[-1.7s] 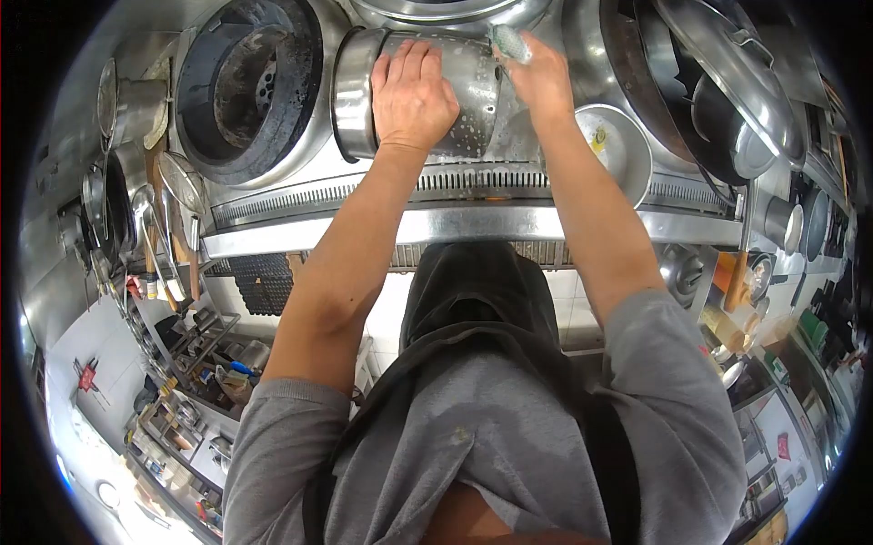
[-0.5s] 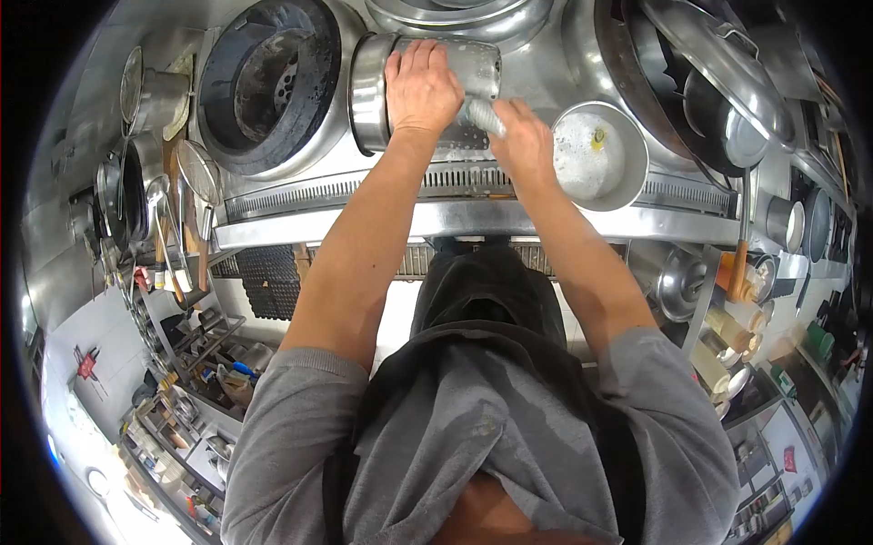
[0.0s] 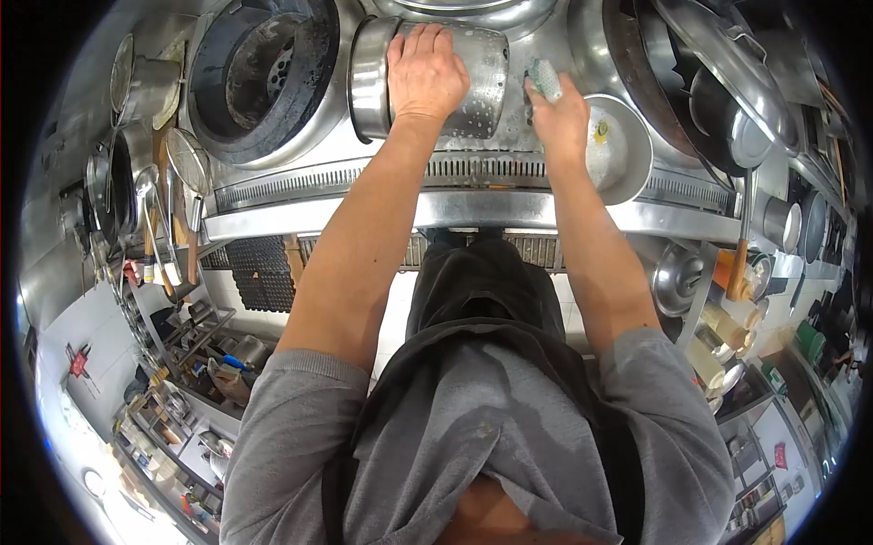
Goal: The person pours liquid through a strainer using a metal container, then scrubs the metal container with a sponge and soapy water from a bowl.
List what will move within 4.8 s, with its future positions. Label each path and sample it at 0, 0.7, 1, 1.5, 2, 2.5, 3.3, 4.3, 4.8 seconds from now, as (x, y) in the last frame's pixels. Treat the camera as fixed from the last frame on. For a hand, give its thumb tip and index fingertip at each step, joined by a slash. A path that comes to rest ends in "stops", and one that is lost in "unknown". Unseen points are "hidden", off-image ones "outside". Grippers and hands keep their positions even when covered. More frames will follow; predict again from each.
stainless steel cylindrical container: (430, 79) (429, 78) (427, 81) (418, 127) (429, 92) (434, 91) (442, 106) (430, 79) (429, 76)
green-gray sponge: (544, 80) (501, 105) (500, 73) (493, 150) (446, 104) (483, 73) (522, 90) (504, 49) (502, 84)
left hand: (450, 51)/(449, 32) (449, 52)/(448, 31) (448, 67)/(445, 44) (349, 80)/(344, 85) (352, 82)/(361, 99) (359, 92)/(370, 107) (383, 117)/(362, 98) (464, 77)/(453, 43) unknown
right hand: (527, 87)/(542, 82) (501, 115)/(507, 96) (497, 92)/(507, 71) (490, 160)/(501, 141) (459, 114)/(465, 91) (485, 86)/(493, 65) (513, 102)/(533, 87) (503, 71)/(511, 51) (499, 91)/(508, 73)

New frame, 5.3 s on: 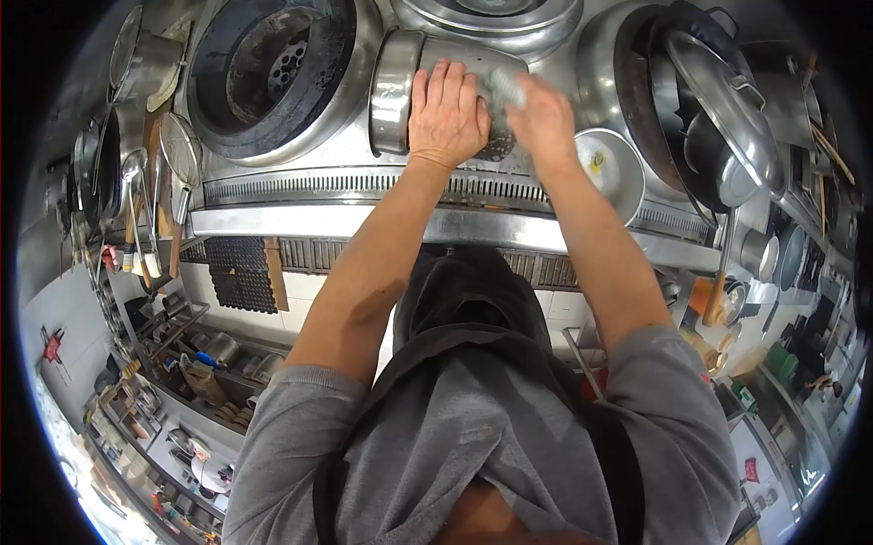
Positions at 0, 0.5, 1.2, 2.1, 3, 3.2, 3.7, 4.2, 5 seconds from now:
stainless steel cylindrical container: (450, 95) (443, 97) (439, 97) (464, 100) (473, 103) (473, 103) (473, 105) (490, 103) (471, 110)
green-gray sponge: (506, 89) (534, 87) (527, 78) (512, 85) (552, 83) (493, 94) (524, 94) (574, 168) (479, 96)
left hand: (480, 103)/(471, 72) (474, 102)/(470, 74) (393, 43)/(374, 45) (429, 104)/(425, 117) (430, 104)/(425, 115) (430, 104)/(425, 114) (434, 105)/(427, 115) (438, 100)/(430, 111) (419, 84)/(423, 95)
right hand: (510, 98)/(517, 75) (521, 99)/(535, 89) (524, 92)/(536, 71) (518, 98)/(530, 81) (542, 96)/(551, 80) (506, 108)/(512, 83) (531, 111)/(537, 85) (581, 177)/(582, 170) (486, 113)/(504, 96)

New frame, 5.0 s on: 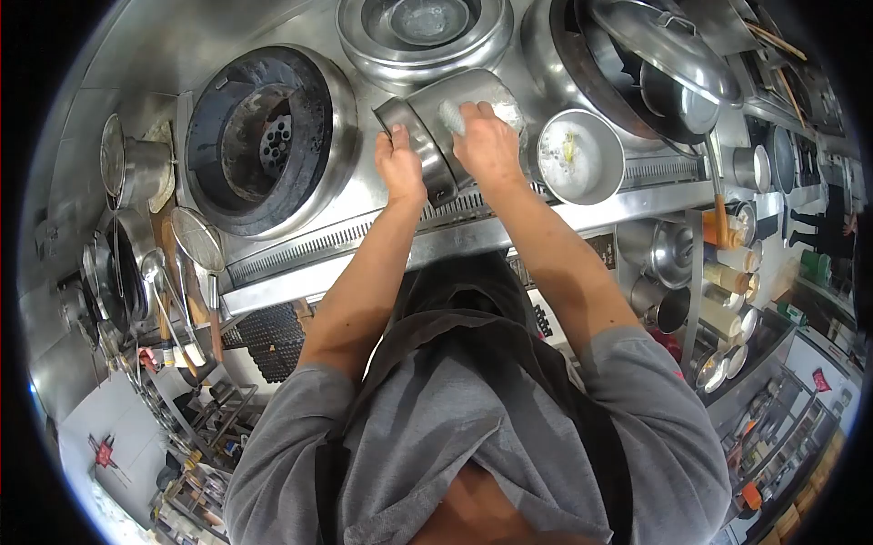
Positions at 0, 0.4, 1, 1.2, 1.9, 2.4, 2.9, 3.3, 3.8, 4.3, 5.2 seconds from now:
green-gray sponge: (454, 119) (461, 131) (503, 107) (494, 109) (500, 99) (495, 95) (472, 120) (466, 125) (480, 105) (503, 81) (510, 94)
left hand: (401, 124)/(408, 132) (401, 129)/(408, 136) (401, 126)/(408, 139) (403, 127)/(409, 137) (401, 124)/(409, 133) (402, 123)/(409, 135) (404, 122)/(411, 133) (405, 122)/(410, 136) (410, 127)/(413, 139) (419, 139)/(420, 151) (407, 117)/(412, 126)
right hand: (465, 131)/(474, 112) (474, 141)/(480, 121) (501, 122)/(507, 101) (495, 125)/(499, 104) (503, 118)/(500, 97) (500, 112)/(499, 94) (488, 132)/(488, 110) (491, 136)/(486, 117) (491, 115)/(491, 94) (507, 98)/(507, 76) (508, 112)/(512, 95)

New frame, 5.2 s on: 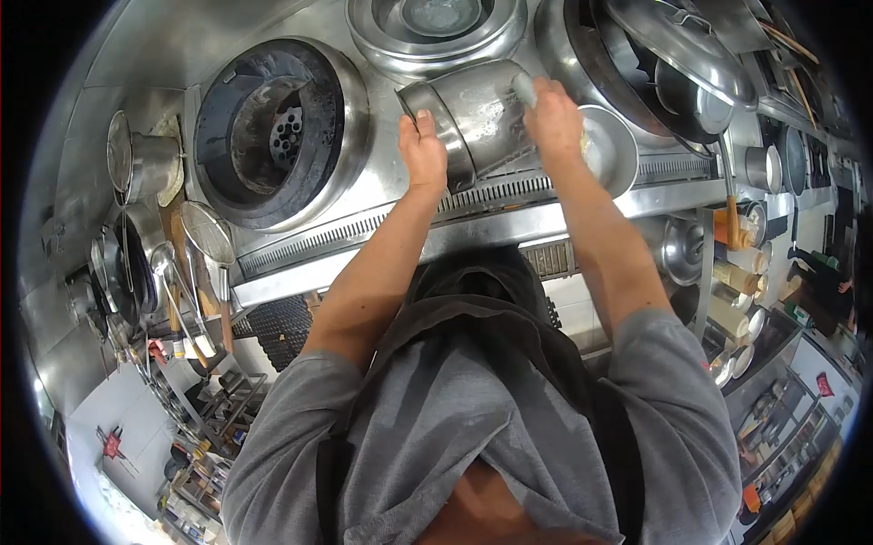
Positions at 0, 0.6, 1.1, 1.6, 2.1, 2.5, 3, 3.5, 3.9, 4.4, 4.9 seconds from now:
green-gray sponge: (525, 90) (491, 114) (554, 122) (468, 120) (545, 115) (517, 79) (524, 110) (499, 109) (509, 94) (490, 120) (560, 119)
left hand: (421, 112)/(426, 120) (422, 113)/(427, 123) (416, 92)/(421, 97) (402, 117)/(408, 126) (405, 108)/(410, 121) (408, 112)/(412, 124) (430, 151)/(432, 159) (408, 112)/(412, 118) (406, 107)/(407, 115) (405, 107)/(409, 122) (400, 96)/(386, 99)
right hand: (524, 108)/(527, 90) (506, 123)/(510, 103) (548, 130)/(560, 115) (489, 133)/(489, 109) (536, 126)/(546, 110) (501, 100)/(511, 86) (522, 123)/(531, 106) (500, 125)/(508, 111) (507, 112)/(513, 96) (500, 130)/(505, 108) (548, 127)/(559, 116)

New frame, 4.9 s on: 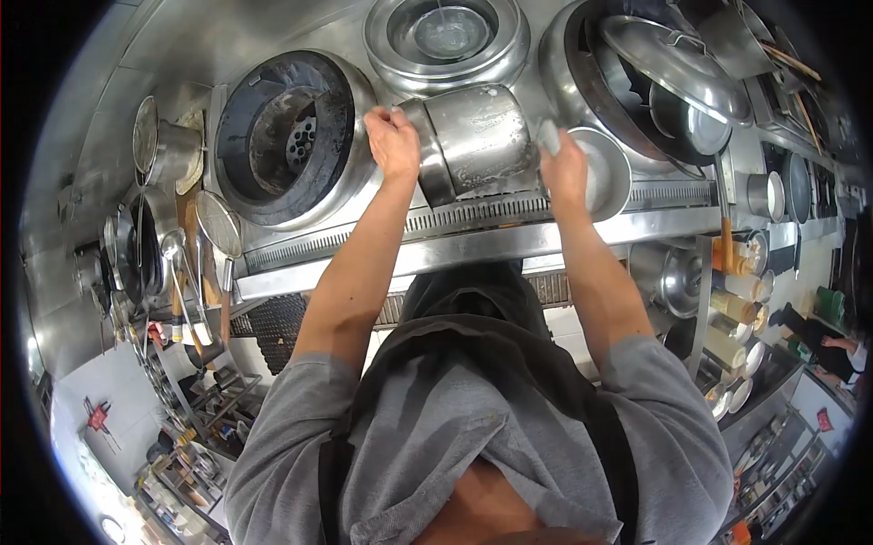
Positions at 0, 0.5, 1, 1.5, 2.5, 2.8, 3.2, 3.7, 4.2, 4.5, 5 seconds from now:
stainless steel cylindrical container: (468, 140) (467, 139) (465, 137) (460, 136) (456, 135) (450, 140) (463, 148) (469, 142) (467, 143) (468, 145) (473, 149)
green-gray sponge: (550, 138) (518, 103) (509, 99) (514, 127) (514, 101) (508, 111) (518, 139) (512, 97) (513, 107) (510, 111) (522, 98)
left hand: (400, 110)/(389, 112) (491, 121)/(466, 99) (486, 121)/(468, 99) (486, 121)/(468, 100) (486, 122)/(467, 100) (480, 120)/(462, 97) (400, 104)/(397, 118) (414, 139)/(419, 152) stops
right hand: (538, 145)/(549, 135) (523, 122)/(524, 106) (518, 118)/(516, 97) (519, 138)/(518, 119) (513, 117)/(514, 99) (513, 124)/(514, 106) (519, 148)/(523, 129) (505, 118)/(508, 99) (512, 124)/(515, 105) (511, 125)/(512, 108) (519, 115)/(528, 97)

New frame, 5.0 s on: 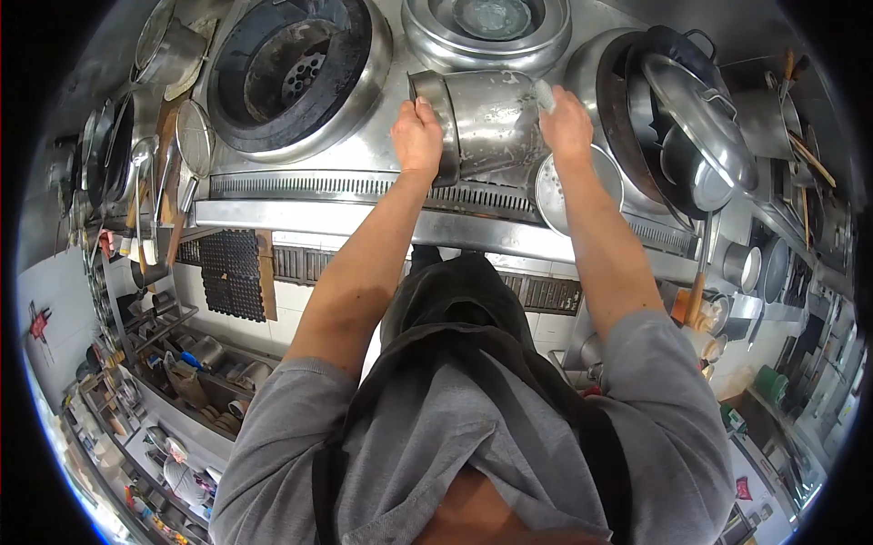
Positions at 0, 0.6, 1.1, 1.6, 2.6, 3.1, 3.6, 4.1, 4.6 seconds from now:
green-gray sponge: (544, 95) (545, 100) (537, 91) (514, 105) (516, 79) (547, 113) (519, 91) (462, 93) (470, 67)
left hand: (423, 99)/(421, 113) (422, 98)/(421, 113) (423, 98)/(421, 114) (423, 98)/(422, 114) (423, 99)/(423, 116) (441, 145)/(435, 154) (426, 99)/(426, 114) (427, 102)/(427, 117) (429, 105)/(429, 122)
right hand: (536, 111)/(551, 96) (532, 109)/(551, 99) (529, 109)/(544, 97) (523, 117)/(533, 103) (513, 94)/(518, 78) (532, 122)/(547, 111) (510, 113)/(522, 99) (481, 105)/(485, 84) (482, 84)/(484, 69)

